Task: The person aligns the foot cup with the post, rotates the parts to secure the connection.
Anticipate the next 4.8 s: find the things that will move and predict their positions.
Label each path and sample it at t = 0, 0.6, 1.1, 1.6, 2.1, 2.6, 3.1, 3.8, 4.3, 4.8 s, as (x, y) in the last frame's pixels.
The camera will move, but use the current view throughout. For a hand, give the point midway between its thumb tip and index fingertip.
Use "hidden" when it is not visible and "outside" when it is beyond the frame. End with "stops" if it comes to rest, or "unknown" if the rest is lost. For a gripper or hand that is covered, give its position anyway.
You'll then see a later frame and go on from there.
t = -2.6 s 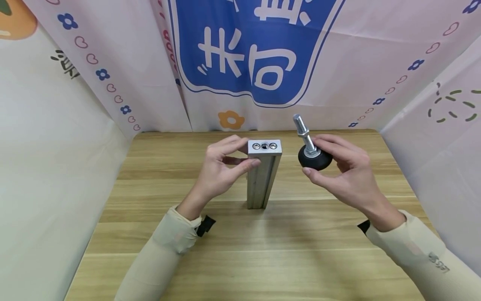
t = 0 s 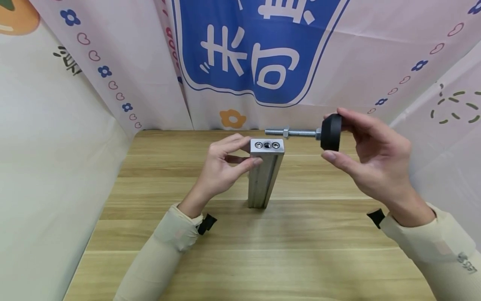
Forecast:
black leveling foot with threaded metal stem: (328, 133) (328, 127) (325, 126) (317, 121) (312, 119) (303, 114) (293, 108) (278, 106) (275, 107) (274, 107)
right hand: (323, 133) (323, 127) (319, 125) (310, 120) (302, 118) (290, 113) (280, 107) (266, 103) (262, 107) (272, 104)

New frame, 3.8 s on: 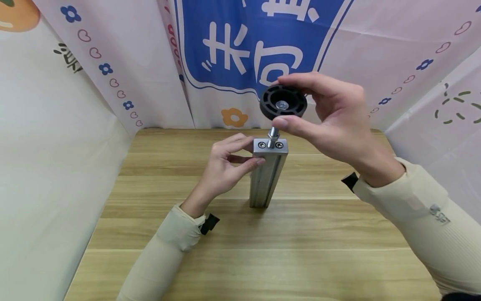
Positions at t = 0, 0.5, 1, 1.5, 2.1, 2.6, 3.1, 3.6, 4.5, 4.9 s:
right hand: (270, 103) (266, 107) (277, 103) (270, 103) (266, 112) (277, 102) (279, 96) (271, 97) (265, 101) (272, 102)

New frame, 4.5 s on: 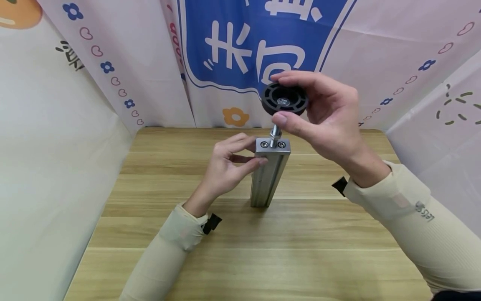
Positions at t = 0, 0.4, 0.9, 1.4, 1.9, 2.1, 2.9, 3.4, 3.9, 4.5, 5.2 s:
right hand: (269, 100) (276, 101) (279, 98) (271, 98) (279, 95) (278, 97) (270, 98) (280, 98) (279, 97) (271, 97) (281, 98)

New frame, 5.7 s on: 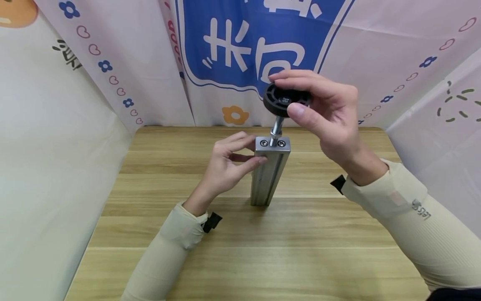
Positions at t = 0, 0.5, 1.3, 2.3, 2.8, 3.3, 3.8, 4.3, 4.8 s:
right hand: (278, 97) (268, 101) (277, 97) (268, 102) (278, 97) (273, 96) stops

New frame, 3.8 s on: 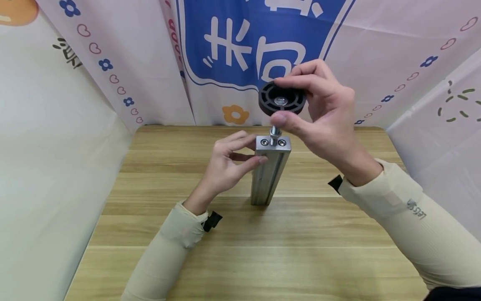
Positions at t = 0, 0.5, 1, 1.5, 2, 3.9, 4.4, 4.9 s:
right hand: (270, 97) (276, 94) (272, 95) (275, 95) (280, 96) (277, 95) (277, 94) (281, 98)

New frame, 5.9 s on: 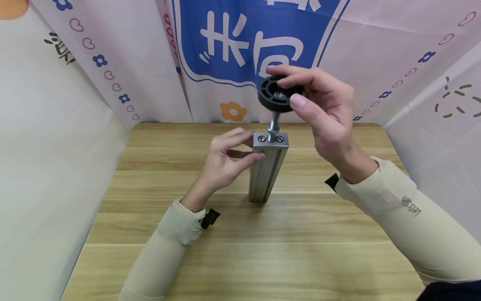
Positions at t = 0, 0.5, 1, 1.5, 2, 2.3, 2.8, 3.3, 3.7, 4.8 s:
right hand: (281, 93) (278, 89) (271, 88) (273, 94) (280, 92) (275, 89) (274, 98) (276, 90) (274, 91) (278, 88)

